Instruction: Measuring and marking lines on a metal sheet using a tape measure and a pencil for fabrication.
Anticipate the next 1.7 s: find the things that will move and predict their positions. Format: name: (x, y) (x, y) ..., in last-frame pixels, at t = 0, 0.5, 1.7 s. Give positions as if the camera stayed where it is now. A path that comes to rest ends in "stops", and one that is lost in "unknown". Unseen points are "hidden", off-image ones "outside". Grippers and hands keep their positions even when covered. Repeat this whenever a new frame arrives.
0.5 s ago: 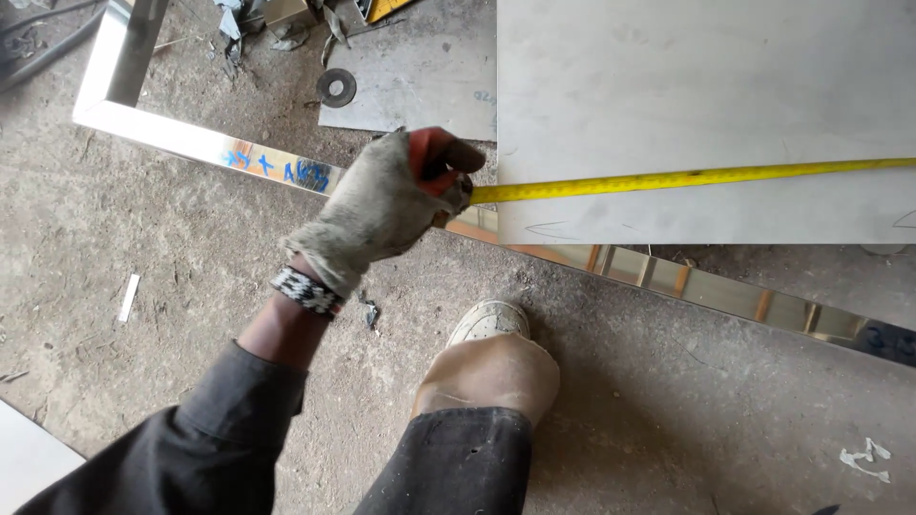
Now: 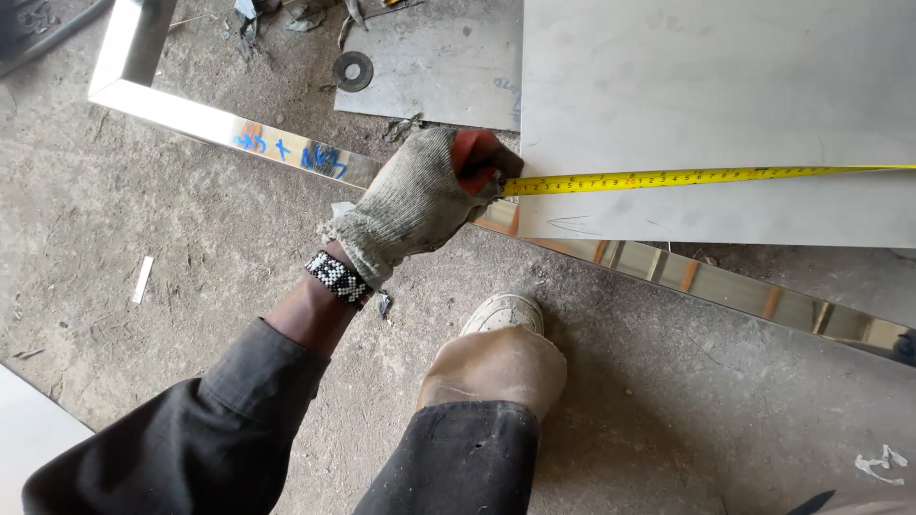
yellow tape measure: (690, 176) (669, 184) (670, 187)
orange-yellow pencil: hidden (834, 177) (559, 189)

